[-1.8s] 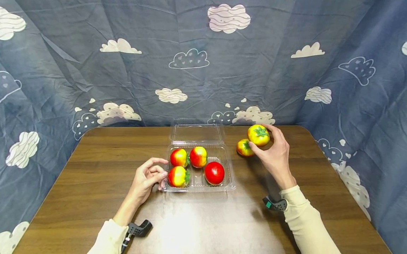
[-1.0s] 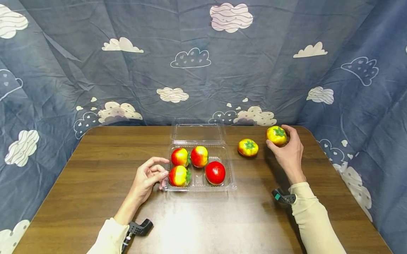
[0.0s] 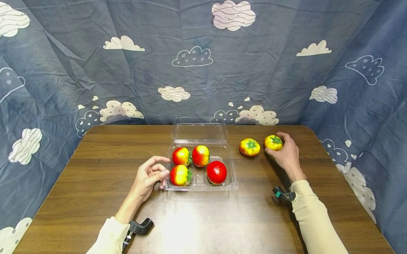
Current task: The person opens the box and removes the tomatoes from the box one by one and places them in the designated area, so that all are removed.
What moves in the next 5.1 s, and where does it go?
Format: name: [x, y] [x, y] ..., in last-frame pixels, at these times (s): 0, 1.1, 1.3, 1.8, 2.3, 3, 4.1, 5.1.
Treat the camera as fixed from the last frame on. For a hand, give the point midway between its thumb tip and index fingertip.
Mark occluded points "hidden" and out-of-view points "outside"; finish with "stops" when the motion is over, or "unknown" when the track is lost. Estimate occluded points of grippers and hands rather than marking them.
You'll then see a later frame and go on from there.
right hand: [277, 141] [279, 134] [276, 134] [269, 134] [250, 142] [234, 153] [220, 171] [219, 168]

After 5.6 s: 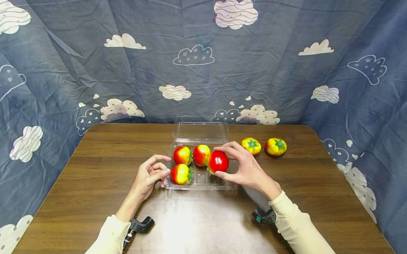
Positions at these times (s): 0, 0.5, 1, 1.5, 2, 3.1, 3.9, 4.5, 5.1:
red and yellow tomato: [218, 162] [221, 155] [224, 153] [227, 150] [224, 152] [226, 147] [241, 138] [266, 131] [288, 129]
right hand: [221, 161] [227, 154] [228, 153] [229, 149] [228, 152] [231, 148] [247, 139] [271, 131] [292, 128]

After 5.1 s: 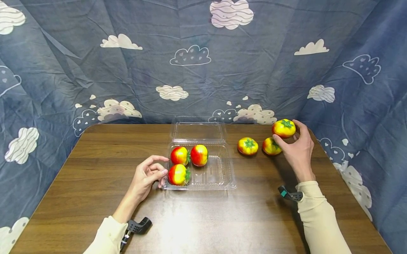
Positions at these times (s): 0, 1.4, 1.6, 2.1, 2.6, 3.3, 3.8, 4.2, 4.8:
red and yellow tomato: [284, 128] [297, 143] stops
right hand: [288, 128] [303, 142] [302, 143] [302, 142] [302, 134] [288, 129] [277, 130] [268, 128] [241, 135]

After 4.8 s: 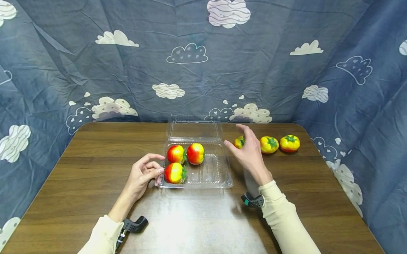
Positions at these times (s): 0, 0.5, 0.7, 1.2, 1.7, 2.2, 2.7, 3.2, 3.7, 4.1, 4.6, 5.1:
red and yellow tomato: [195, 153] [195, 153] [195, 153] [195, 153] [194, 155] [194, 156] [194, 152] [200, 148] [205, 147] [206, 145] [217, 138] [225, 138]
right hand: [237, 133] [216, 138] [209, 142] [203, 148] [201, 153] [199, 155] [199, 151] [203, 147] [206, 146] [208, 144] [218, 137] [227, 137]

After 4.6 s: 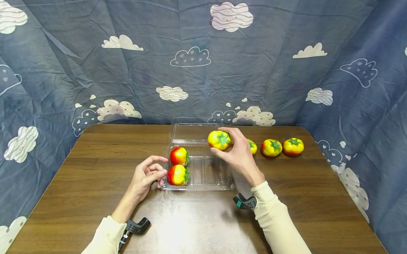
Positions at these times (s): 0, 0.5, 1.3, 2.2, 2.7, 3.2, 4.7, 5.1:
red and yellow tomato: [219, 140] [227, 140] [247, 158] [251, 166] stops
right hand: [221, 139] [230, 139] [252, 156] [256, 164] [256, 163] [258, 160] [238, 156] [227, 156]

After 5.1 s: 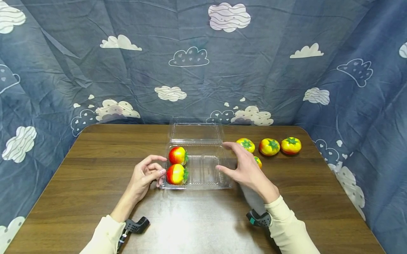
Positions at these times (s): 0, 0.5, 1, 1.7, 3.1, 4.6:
red and yellow tomato: [177, 174] [177, 174] [177, 174] [177, 175] [188, 161] [225, 154]
right hand: [225, 155] [200, 160] [186, 167] [182, 173] [192, 161] [227, 152]

